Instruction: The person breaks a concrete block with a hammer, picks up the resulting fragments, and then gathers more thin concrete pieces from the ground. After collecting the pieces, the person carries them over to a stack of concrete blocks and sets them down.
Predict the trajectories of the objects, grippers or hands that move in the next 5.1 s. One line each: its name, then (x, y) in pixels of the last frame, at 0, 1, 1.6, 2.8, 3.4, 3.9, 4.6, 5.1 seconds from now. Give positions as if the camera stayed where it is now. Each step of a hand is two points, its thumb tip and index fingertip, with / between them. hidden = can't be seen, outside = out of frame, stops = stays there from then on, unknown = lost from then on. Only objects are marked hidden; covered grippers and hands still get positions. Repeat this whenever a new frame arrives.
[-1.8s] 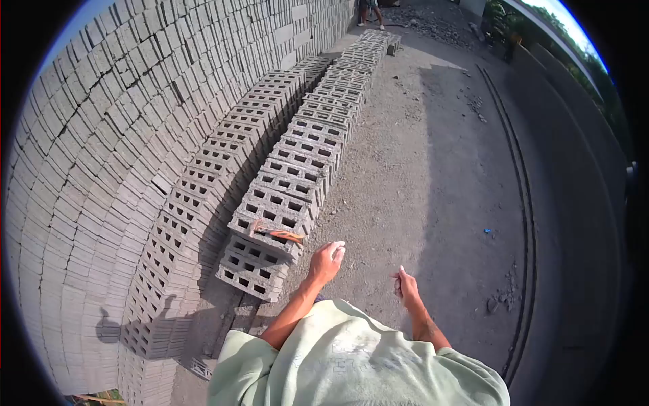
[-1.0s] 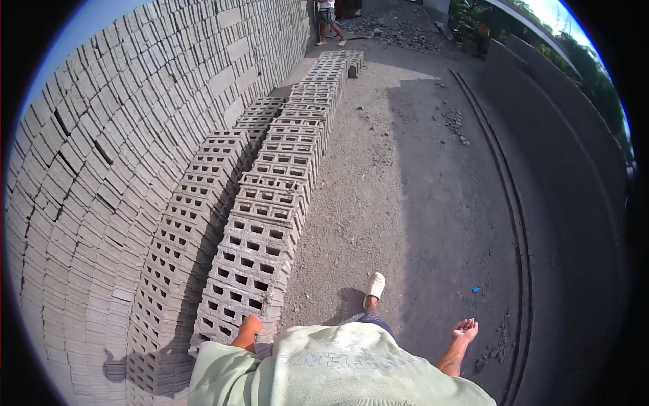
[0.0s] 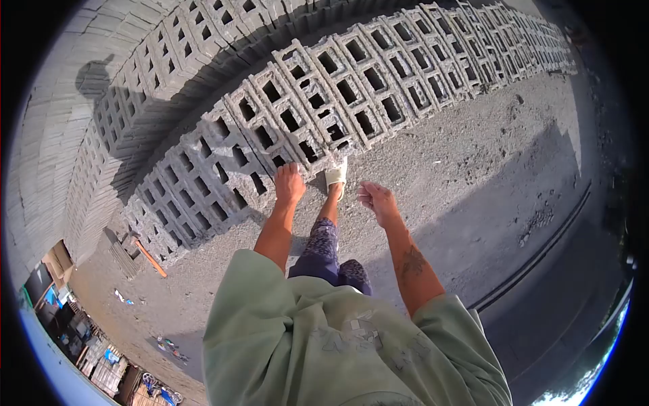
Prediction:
bundle of thin ladder-shaped concrete pieces: (310, 101) (333, 100) (340, 101) (510, 201) (503, 183) (515, 181) (512, 181) (517, 191)
thin ladder-shaped concrete piece: hidden hidden hidden (301, 101) (301, 101) (334, 93) (332, 99) (345, 92)
thin ladder-shaped concrete piece: (279, 117) (294, 122) (316, 146) hidden hidden hidden hidden hidden
left hand: (296, 180)/(295, 169) (320, 179)/(312, 170) (339, 181)/(332, 183) (483, 151)/(477, 142) (398, 122)/(397, 119) (432, 111)/(425, 100) (429, 111)/(427, 103) (447, 104)/(444, 100)
right hand: (367, 184)/(360, 185) (368, 134)/(383, 150) (375, 141)/(379, 152) (525, 207)/(519, 204) (511, 197)/(512, 199) (520, 194)/(522, 199) (523, 198)/(517, 198) (523, 210)/(518, 209)

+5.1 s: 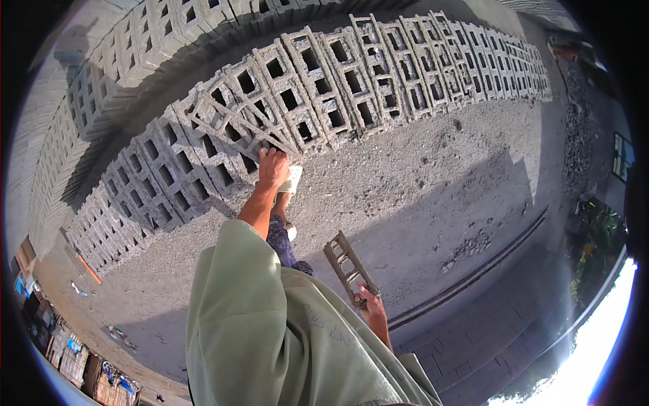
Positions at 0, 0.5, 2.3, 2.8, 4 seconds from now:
bundle of thin ladder-shaped concrete pieces: (351, 270) (355, 275) (363, 350) (298, 365) (323, 366)
thin ladder-shaped concrete piece: (233, 126) (236, 114) hidden (226, 276) (246, 269)
left hand: (285, 165)/(283, 160) (281, 164)/(278, 158) (174, 379)/(177, 380) (234, 366)/(233, 368) (265, 364)/(265, 365)
right hand: (361, 288)/(359, 284) (368, 295)/(367, 290) (361, 343)/(359, 346) (300, 367)/(308, 365) (317, 370)/(316, 360)

